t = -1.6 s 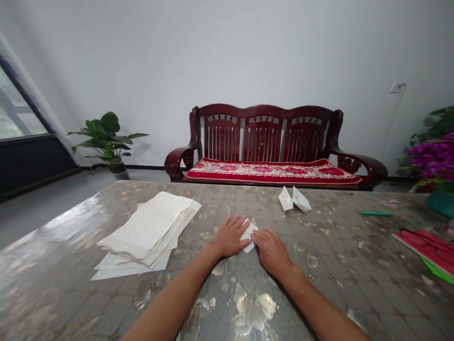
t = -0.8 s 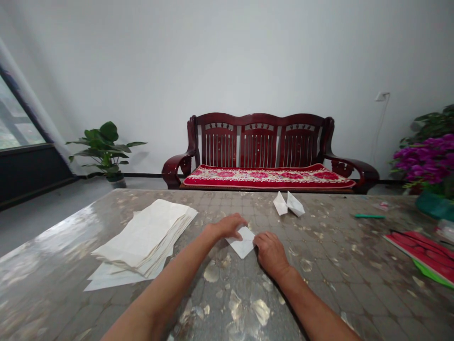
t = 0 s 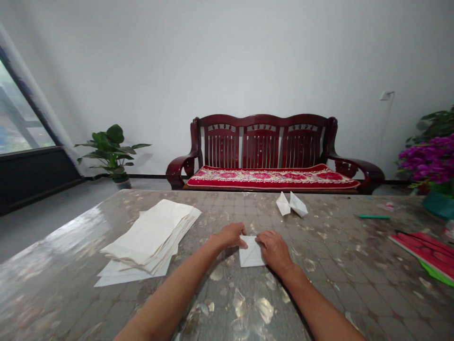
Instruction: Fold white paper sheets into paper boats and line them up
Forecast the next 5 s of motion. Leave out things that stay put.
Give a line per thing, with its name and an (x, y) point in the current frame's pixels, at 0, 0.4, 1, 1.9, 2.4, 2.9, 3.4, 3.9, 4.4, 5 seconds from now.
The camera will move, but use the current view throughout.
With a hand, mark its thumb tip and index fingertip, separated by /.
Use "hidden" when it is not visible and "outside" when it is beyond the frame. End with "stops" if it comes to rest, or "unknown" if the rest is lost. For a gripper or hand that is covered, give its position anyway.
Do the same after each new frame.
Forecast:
folded white paper: (251, 251) (249, 220) (251, 239) (250, 239) (250, 236) (250, 235) stops
left hand: (244, 249)/(244, 237) (247, 230)/(246, 224) (243, 240)/(248, 237) (241, 245)/(242, 244) (240, 240)/(238, 244) (237, 237)/(236, 242) (234, 237)/(236, 240) (236, 236)/(234, 240) stops
right hand: (262, 242)/(255, 242) (258, 235)/(264, 218) (257, 235)/(254, 237) (263, 241)/(258, 243) (261, 240)/(261, 245) (260, 238)/(263, 241) (259, 238)/(260, 241) (258, 235)/(260, 238) (259, 234)/(260, 237) (259, 235)/(255, 230)

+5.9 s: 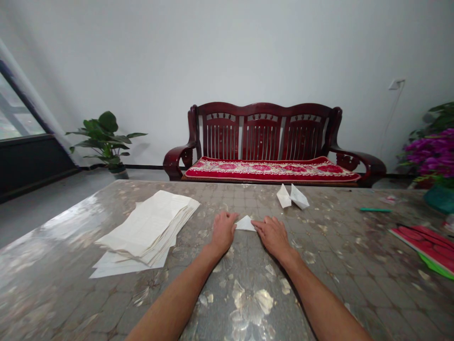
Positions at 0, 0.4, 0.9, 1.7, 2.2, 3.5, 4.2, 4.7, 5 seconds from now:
left hand: (233, 226)/(238, 217) (241, 233)/(252, 227) (246, 240)/(249, 226) (247, 241)/(249, 226) (247, 241)/(249, 226) (239, 231)/(243, 212) (238, 224)/(236, 208) (237, 215)/(230, 207) (243, 219)/(239, 208)
right hand: (256, 228)/(252, 223) (257, 227)/(252, 224) (252, 236)/(249, 232) (264, 236)/(261, 234) (256, 234)/(251, 232) (265, 232)/(259, 221) (262, 231)/(257, 214) (260, 221)/(264, 208) (253, 220)/(255, 208)

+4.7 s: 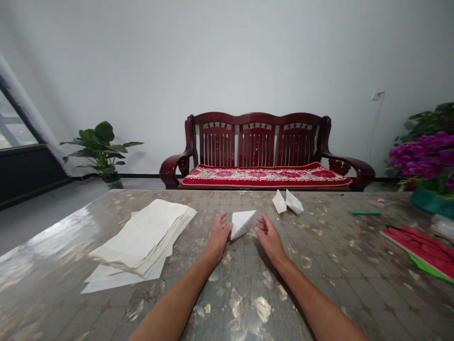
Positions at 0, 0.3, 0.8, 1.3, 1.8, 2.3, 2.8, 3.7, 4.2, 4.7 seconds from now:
folded white paper: (242, 224) (244, 225) (249, 227) (248, 229) (249, 229) (249, 229) (248, 231) (247, 230) (245, 228) (242, 233)
left hand: (234, 222)/(227, 214) (240, 225)/(236, 215) (245, 233)/(246, 225) (247, 236)/(248, 226) (248, 237)/(251, 228) (249, 238)/(251, 230) (247, 238)/(249, 226) (246, 236)/(249, 223) (236, 233)/(244, 222) (234, 231)/(241, 222)
right hand: (256, 227)/(260, 214) (249, 226)/(251, 214) (250, 230)/(251, 215) (250, 231)/(249, 216) (250, 230)/(249, 217) (249, 231)/(249, 217) (251, 232)/(249, 218) (252, 232)/(246, 222) (253, 231)/(247, 221) (250, 234)/(247, 222)

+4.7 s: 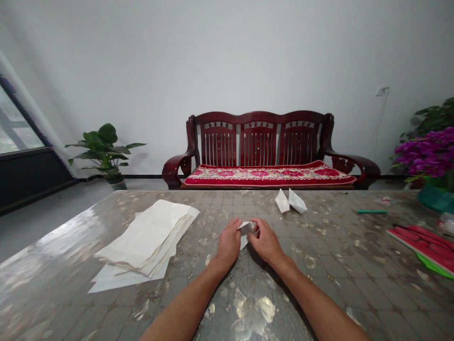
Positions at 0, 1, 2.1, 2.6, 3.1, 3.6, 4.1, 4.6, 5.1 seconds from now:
folded white paper: (245, 233) (250, 243) (250, 244) (250, 243) stops
left hand: (237, 231)/(244, 221) (243, 242)/(248, 240) (245, 257)/(254, 242) (248, 267)/(253, 246) (250, 276)/(255, 250) unknown
right hand: (253, 234)/(250, 221) (257, 245)/(250, 237) (258, 246)/(250, 241) (255, 244)/(248, 239) (257, 242)/(248, 233) (256, 240)/(246, 232) (257, 237)/(251, 227) (259, 250)/(248, 242) (252, 249)/(247, 244)

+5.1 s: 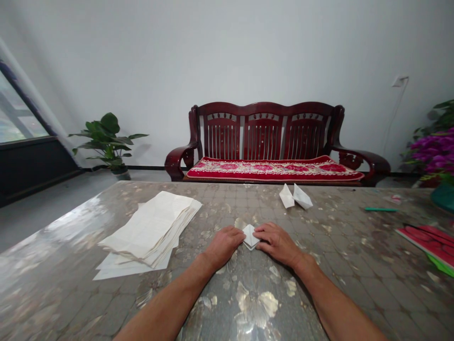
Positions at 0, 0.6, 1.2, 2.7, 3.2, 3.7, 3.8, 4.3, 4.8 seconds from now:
left hand: (243, 243)/(247, 242) (237, 237)/(241, 233) (240, 232)/(238, 237) (239, 231)/(238, 229) (240, 234)/(250, 226) (239, 235)/(249, 225) (238, 235)/(249, 225) (238, 234)/(249, 225) (243, 231)/(250, 226)
right hand: (255, 244)/(250, 238) (257, 234)/(254, 238) (260, 232)/(262, 238) (262, 231)/(263, 232) (261, 232)/(258, 230) (265, 243)/(257, 234) (264, 243)/(256, 234) (258, 245)/(252, 236) (263, 245)/(258, 242)

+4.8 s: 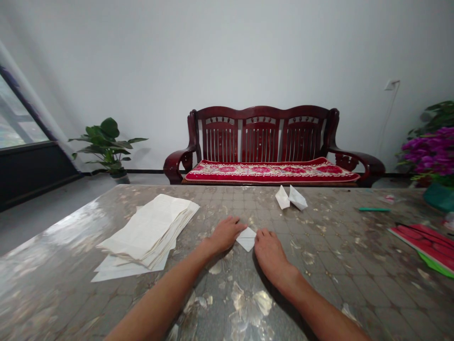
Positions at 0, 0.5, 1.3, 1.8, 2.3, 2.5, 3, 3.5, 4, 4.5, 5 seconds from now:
folded white paper: (246, 239) (247, 239) (245, 222) (250, 231) stops
left hand: (239, 232)/(247, 228) (245, 238)/(252, 229) (246, 222)/(236, 221) (244, 232)/(245, 228) (243, 238)/(243, 240) (242, 235)/(241, 238) (240, 231)/(238, 236) (239, 231)/(237, 236) (239, 231)/(238, 232) (239, 233)/(250, 224) (241, 238)/(250, 228)
right hand: (259, 246)/(254, 243) (258, 247)/(254, 245) (255, 231)/(255, 217) (261, 229)/(258, 233) (256, 239)/(254, 240) (257, 235)/(257, 238) (260, 232)/(260, 236) (260, 232)/(260, 236) (260, 233)/(259, 232) stops

